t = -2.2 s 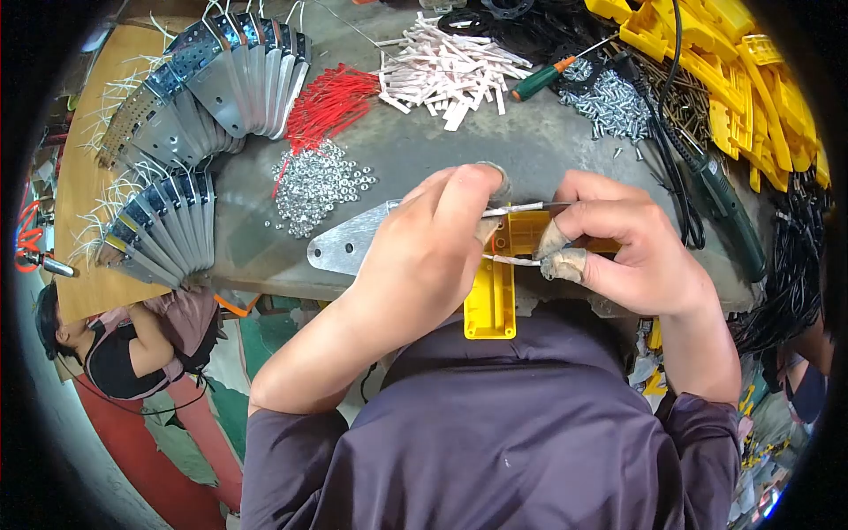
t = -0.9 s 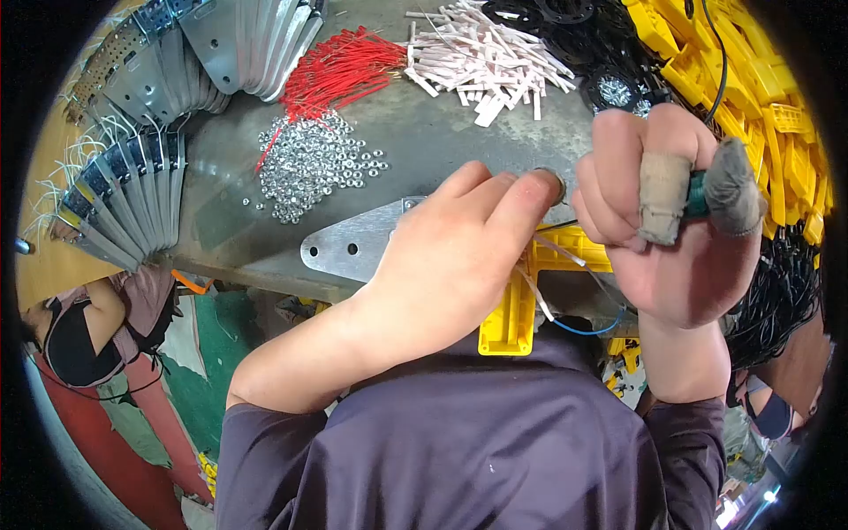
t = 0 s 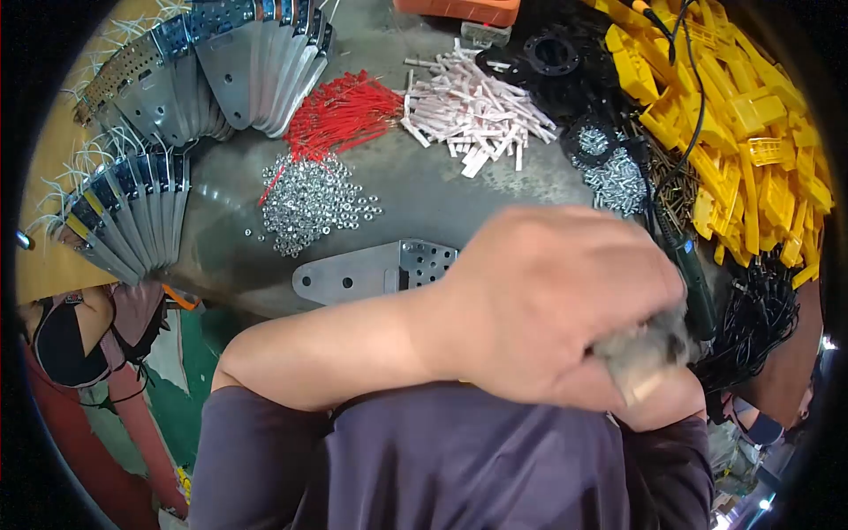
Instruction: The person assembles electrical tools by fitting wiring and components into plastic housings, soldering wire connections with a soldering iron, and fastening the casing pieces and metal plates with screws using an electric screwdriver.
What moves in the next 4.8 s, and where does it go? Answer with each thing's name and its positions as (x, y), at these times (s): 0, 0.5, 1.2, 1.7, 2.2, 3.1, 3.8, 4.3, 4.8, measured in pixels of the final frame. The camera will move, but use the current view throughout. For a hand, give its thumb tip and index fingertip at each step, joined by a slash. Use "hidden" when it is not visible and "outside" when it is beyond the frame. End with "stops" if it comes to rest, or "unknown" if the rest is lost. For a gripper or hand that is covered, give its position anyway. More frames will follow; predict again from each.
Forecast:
metal heating plate with yellow housing base: (431, 268) (489, 302) (480, 302) (513, 287) (497, 281) (465, 282) (461, 292) (474, 279) (473, 277)
green and orange hand screwdriver: (602, 150) (586, 123) (605, 151) stops
black power cord: hidden (614, 354) (616, 352) (617, 303) (610, 302) (622, 299) stops
left hand: (663, 368)/(654, 304) (465, 287)/(489, 275) (467, 324)/(501, 262) (538, 354)/(540, 300) (516, 341)/(541, 345) (475, 381)/(489, 365) (478, 387)/(508, 368) (474, 376)/(508, 352) (470, 380)/(501, 359)
right hand: (701, 346)/(612, 293) (595, 127)/(591, 102) (579, 356)/(614, 275) (624, 312)/(631, 291) (614, 315)/(623, 301) (535, 343)/(538, 320) (515, 340)/(502, 320) (722, 244)/(733, 229) (776, 150)/(781, 136)

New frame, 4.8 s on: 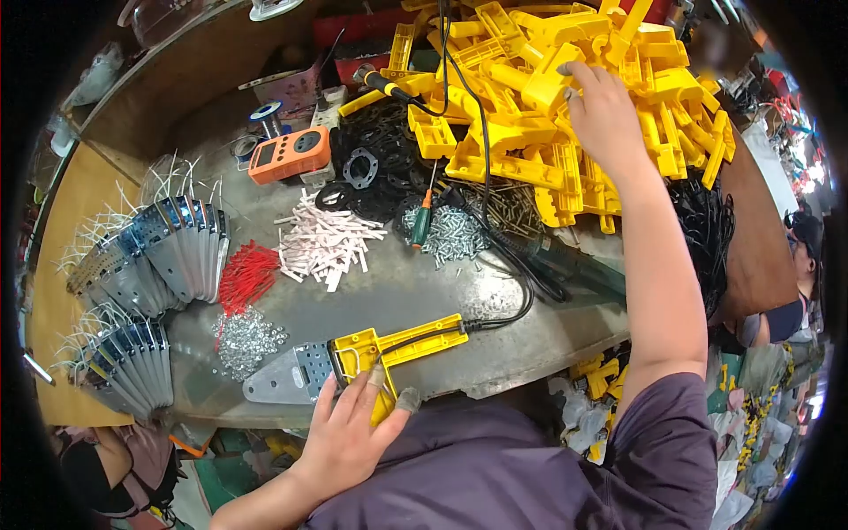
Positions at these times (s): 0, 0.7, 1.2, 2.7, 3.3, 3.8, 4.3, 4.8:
metal heating plate with yellow housing base: (351, 358) (348, 358) (348, 358) (335, 363) (346, 370) (380, 353) stops
yellow housing cover: hidden hidden (593, 140) (374, 367) (377, 367) (415, 352) stops
left hand: (387, 434)/(400, 410) (383, 431)/(400, 406) (384, 431)/(398, 406) (387, 450)/(394, 437) (369, 410)/(394, 377) (412, 421)/(429, 371) stops
right hand: (576, 94)/(572, 77) (572, 69)/(537, 54) (690, 153)/(664, 128) (408, 359)/(389, 331) (414, 353)/(384, 331) (498, 250)/(490, 230) (502, 193)/(495, 188) (477, 285)/(443, 272)

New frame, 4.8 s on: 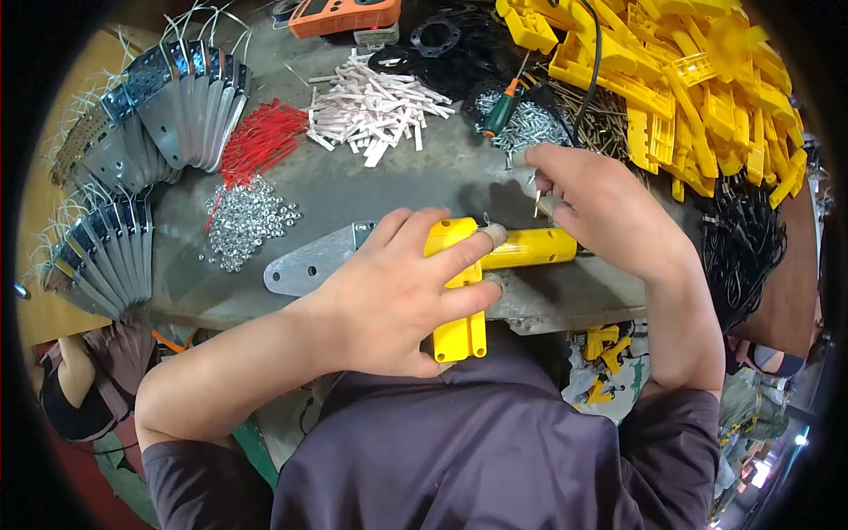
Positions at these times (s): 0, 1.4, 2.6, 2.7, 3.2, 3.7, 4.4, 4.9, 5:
long brass screw: (538, 203) (503, 234) hidden hidden hidden hidden hidden hidden hidden
left hand: (439, 349)/(481, 293) (440, 349)/(483, 297) (438, 349)/(482, 299) (436, 349)/(482, 300) (443, 344)/(484, 302) (441, 349)/(482, 305) (517, 171)/(535, 149) (472, 167)/(489, 126) (455, 164)/(475, 121)
right hand: (564, 202)/(531, 173) (531, 233)/(514, 184) (531, 207)/(512, 166) (534, 212)/(518, 176) (548, 275)/(536, 249) (514, 286)/(497, 251) (586, 183)/(575, 143) (570, 188)/(552, 158) (579, 200)/(561, 167)

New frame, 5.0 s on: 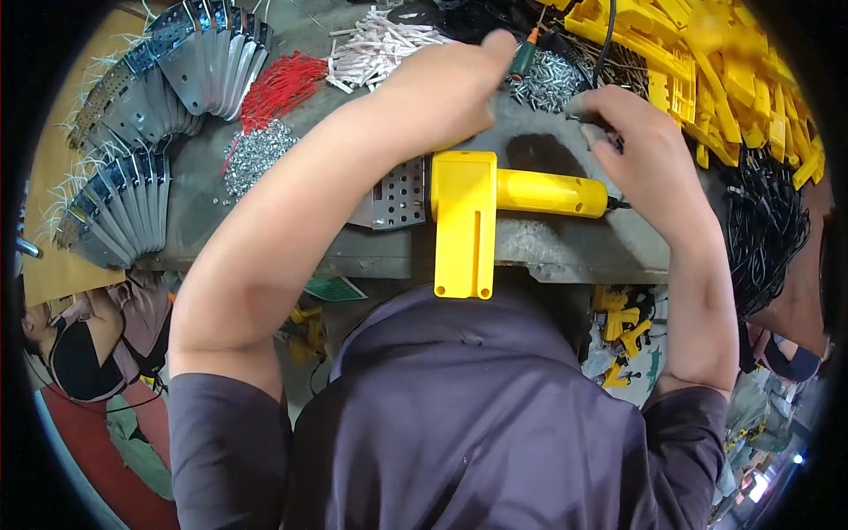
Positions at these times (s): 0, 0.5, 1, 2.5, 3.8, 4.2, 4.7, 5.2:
metal heating plate with yellow housing base: (424, 189) (424, 189) (424, 189) (424, 189) (446, 187) (454, 186) stops
yellow housing cover: (474, 201) (474, 201) (474, 201) (474, 201) (493, 204) (501, 206) (507, 205) (509, 196)
dark green electric screwdriver: (676, 168) (676, 168) (676, 168) (676, 168) (686, 170) (731, 156) (687, 129) (663, 86)
left hand: (473, 104)/(492, 62) (414, 259)/(416, 231) (421, 308)/(432, 273) (524, 98)/(518, 57) (469, 297)/(513, 239) (485, 286)/(521, 236) (500, 287)/(522, 231) (507, 282)/(527, 229)
right hand: (599, 140)/(578, 102) (576, 121)/(553, 99) (515, 302)/(506, 291) (604, 229)/(608, 186) (679, 222)/(706, 180) (753, 190)/(719, 139) (723, 216)/(687, 167) (714, 155)/(667, 94)

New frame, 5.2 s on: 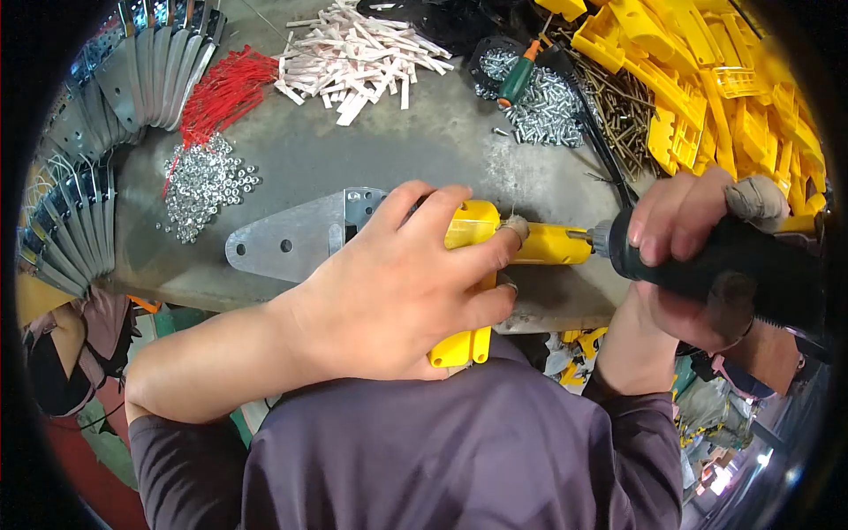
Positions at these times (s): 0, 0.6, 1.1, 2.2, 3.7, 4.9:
metal heating plate with yellow housing base: (417, 236) (429, 194) (428, 195) (426, 240) (447, 257) (432, 266)
yellow housing cover: (477, 245) (517, 217) (515, 223) (521, 260) (500, 266) (490, 272)
dark green electric screwdriver: (722, 262) outside outside (686, 506) (704, 279) (676, 237)
left hand: (466, 350)/(494, 297) (479, 306)/(528, 260) (450, 296)/(529, 260) (481, 354)/(537, 312) (249, 181)/(247, 137) (402, 251)/(429, 190)
right hand: (730, 313)/(703, 204) (557, 479)/(650, 441) (510, 513)/(581, 446) unknown

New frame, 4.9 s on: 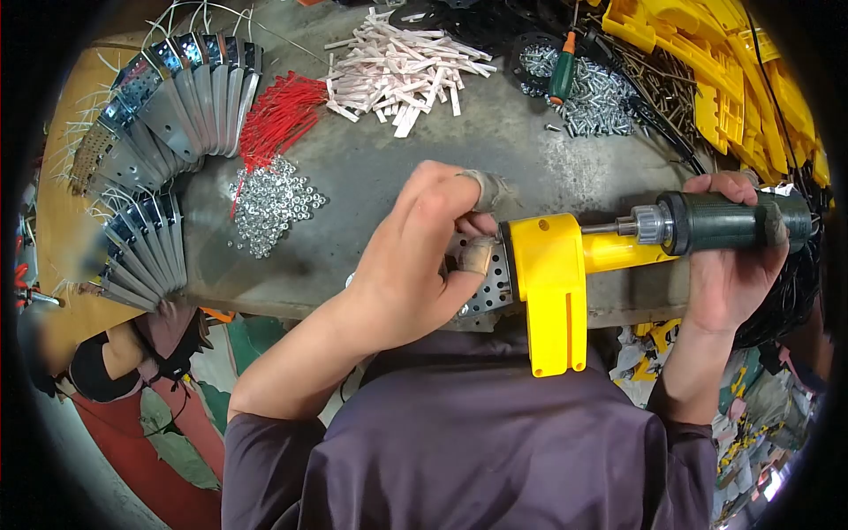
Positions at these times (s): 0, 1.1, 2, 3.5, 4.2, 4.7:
metal heating plate with yellow housing base: (501, 265) (529, 230) (488, 240) (487, 235) (457, 231) (443, 241)
yellow housing cover: (556, 268) (574, 242) (542, 249) (544, 247) (518, 233) (499, 248)
dark green electric screwdriver: (729, 221) (755, 254) (728, 270) (725, 271) (797, 295) (785, 263)
left hand: (469, 254)/(487, 194) (220, 261)/(201, 236) (466, 284)/(475, 249) (463, 291)/(467, 273) (468, 292)/(446, 227) (424, 307)/(408, 243)
right hand: (785, 239)/(755, 198) (786, 255)/(775, 212) (777, 285)/(752, 240) (778, 289)/(753, 243) (810, 313)/(770, 266) (683, 137)/(685, 116)

